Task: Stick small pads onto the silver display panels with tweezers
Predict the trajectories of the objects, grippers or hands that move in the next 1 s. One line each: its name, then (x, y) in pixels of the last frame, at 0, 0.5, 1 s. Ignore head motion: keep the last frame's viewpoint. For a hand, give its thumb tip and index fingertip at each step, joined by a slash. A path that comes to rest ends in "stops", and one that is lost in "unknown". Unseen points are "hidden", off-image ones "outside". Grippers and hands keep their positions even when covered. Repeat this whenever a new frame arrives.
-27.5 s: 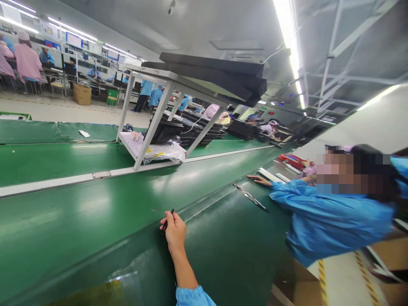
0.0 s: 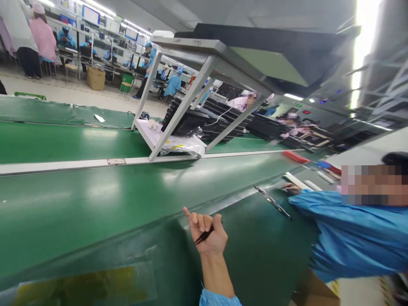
black tweezers: (206, 234) (198, 227) (258, 252)
right hand: (220, 214)/(210, 232) (193, 209)/(195, 225) (259, 240)/(255, 225)

